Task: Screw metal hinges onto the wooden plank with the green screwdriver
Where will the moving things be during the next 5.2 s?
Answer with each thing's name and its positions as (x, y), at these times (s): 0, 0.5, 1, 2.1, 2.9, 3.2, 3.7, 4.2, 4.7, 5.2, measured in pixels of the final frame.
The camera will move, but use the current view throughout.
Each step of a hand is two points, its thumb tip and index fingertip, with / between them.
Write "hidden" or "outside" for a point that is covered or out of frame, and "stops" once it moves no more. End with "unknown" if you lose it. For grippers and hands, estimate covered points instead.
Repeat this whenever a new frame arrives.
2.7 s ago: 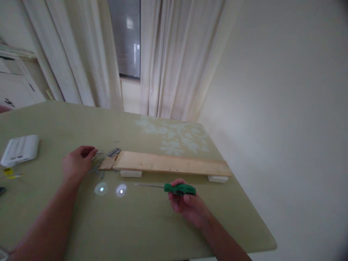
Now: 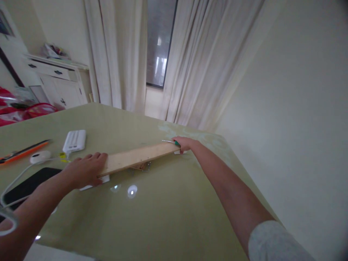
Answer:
long wooden plank: (139, 157) (132, 159) (132, 159) (132, 159) (132, 159) (132, 159) (134, 159) (140, 156) (179, 171) (208, 182)
green screwdriver: (176, 143) (173, 153) (169, 168) (166, 165) stops
white support block: (96, 183) (94, 183) (94, 183) (94, 183) (94, 183) (94, 183) (94, 183) (95, 182) (133, 195) (169, 185)
white support block: (178, 152) (182, 151) (182, 151) (182, 151) (182, 151) (182, 151) (182, 151) (180, 152) (222, 177) (261, 212)
left hand: (98, 180)/(106, 165) (172, 173)/(175, 157) (169, 175)/(172, 166) (166, 174)/(167, 168) (233, 238)/(243, 215) (212, 199)/(219, 178) (154, 171)/(155, 158) (100, 179)/(106, 157) (131, 192)/(145, 163) (168, 186)/(176, 169)
right hand: (181, 154)/(171, 141) (163, 184)/(160, 174) (183, 174)/(180, 167) (218, 176)/(206, 176) (233, 161)/(216, 162) (223, 155)/(205, 154) (183, 134)/(184, 134) (174, 153)/(174, 145) (225, 183)/(215, 164) (258, 216)/(250, 191)

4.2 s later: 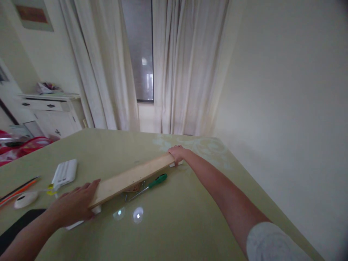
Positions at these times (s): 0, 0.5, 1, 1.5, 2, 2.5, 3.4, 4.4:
long wooden plank: (135, 176) (174, 185) (207, 192) (194, 184) stops
dark metal hinge: hidden (135, 174) (135, 174) (136, 172) (137, 171) (160, 168) (199, 198) (130, 169)
white support block: (85, 217) (122, 226) (165, 205) (157, 196) stops
white support block: (176, 164) (221, 184) (269, 216) (261, 209) (253, 203) stops
left hand: (91, 211)/(99, 184) (124, 221)/(138, 184) (165, 205)/(172, 184) (150, 159)/(148, 153) (137, 170)/(133, 173) (162, 171)/(156, 167) (195, 194)/(194, 194) (118, 170)/(114, 171)
right hand: (169, 166)/(169, 157) (226, 189)/(212, 170) (267, 221)/(253, 193) (228, 201)/(223, 171) (193, 218)/(187, 206) (200, 220)/(196, 201) (205, 200)/(202, 205) (200, 208)/(198, 214)

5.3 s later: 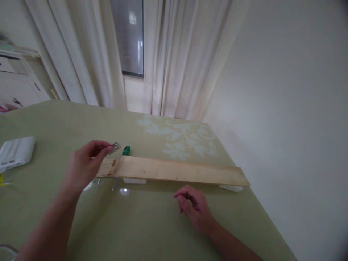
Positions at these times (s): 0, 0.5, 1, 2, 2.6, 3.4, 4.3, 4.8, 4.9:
small silver hinge: (114, 147) (177, 195) (183, 180) stops
left hand: (113, 147)/(110, 147) (173, 189)/(176, 189) (175, 194)/(180, 182) (173, 195)/(181, 181) (171, 194)/(182, 180) (165, 194)/(181, 182) (170, 194)/(180, 178) (172, 195)/(182, 182) (172, 195)/(181, 182)
right hand: (178, 196)/(174, 199) (181, 193)/(182, 197) (186, 178)/(183, 186) (185, 182)/(183, 189) (186, 182)/(183, 188) (186, 184)/(183, 188) (182, 187)/(182, 193) (184, 184)/(182, 190) (184, 184)/(182, 189)

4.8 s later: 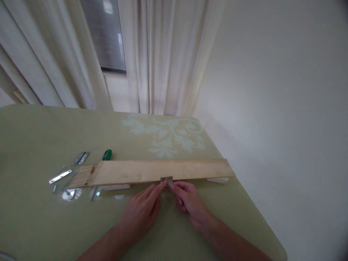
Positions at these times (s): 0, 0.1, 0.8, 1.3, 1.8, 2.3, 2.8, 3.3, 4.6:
left hand: (158, 197)/(168, 182) (158, 197)/(167, 182) (159, 193)/(169, 180) (160, 184)/(165, 177) (162, 181)/(166, 177) (163, 183)/(167, 175) (72, 161)/(74, 159) (68, 180)/(68, 184) (111, 154)/(112, 156)
right hand: (169, 184)/(169, 190) (169, 184)/(169, 189) (171, 182)/(174, 189) (169, 184)/(169, 187) (171, 185)/(172, 180) (168, 178)/(169, 178) (170, 178)/(170, 179) (165, 181)/(169, 180) (161, 181)/(166, 177)

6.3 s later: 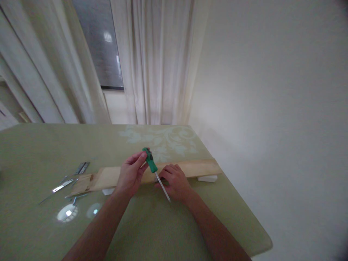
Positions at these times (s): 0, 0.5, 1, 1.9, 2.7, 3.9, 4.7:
green screwdriver: (152, 165) (155, 171) (179, 156) (158, 152) (158, 151) (164, 148) (159, 153)
left hand: (147, 154)/(145, 152) (150, 159)/(149, 157) (148, 161)/(149, 158) (149, 178)/(150, 176) (152, 180)/(154, 180) (156, 178)/(156, 178) (157, 178)/(156, 178)
right hand: (155, 185)/(159, 180) (162, 170)/(157, 177) (171, 155)/(173, 152) (145, 155)/(153, 151) (146, 155)/(155, 151) (156, 151)/(158, 135) (152, 153)/(151, 139)

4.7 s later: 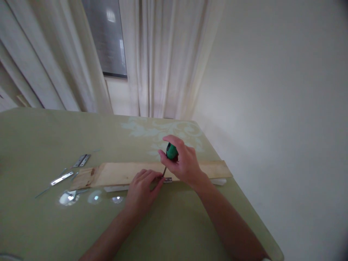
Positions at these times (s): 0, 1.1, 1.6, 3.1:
green screwdriver: (171, 154) (169, 155) (166, 156) (166, 164)
right hand: (161, 153)/(161, 137) (164, 152)/(158, 139) (162, 155)/(158, 142) (167, 161)/(157, 143)

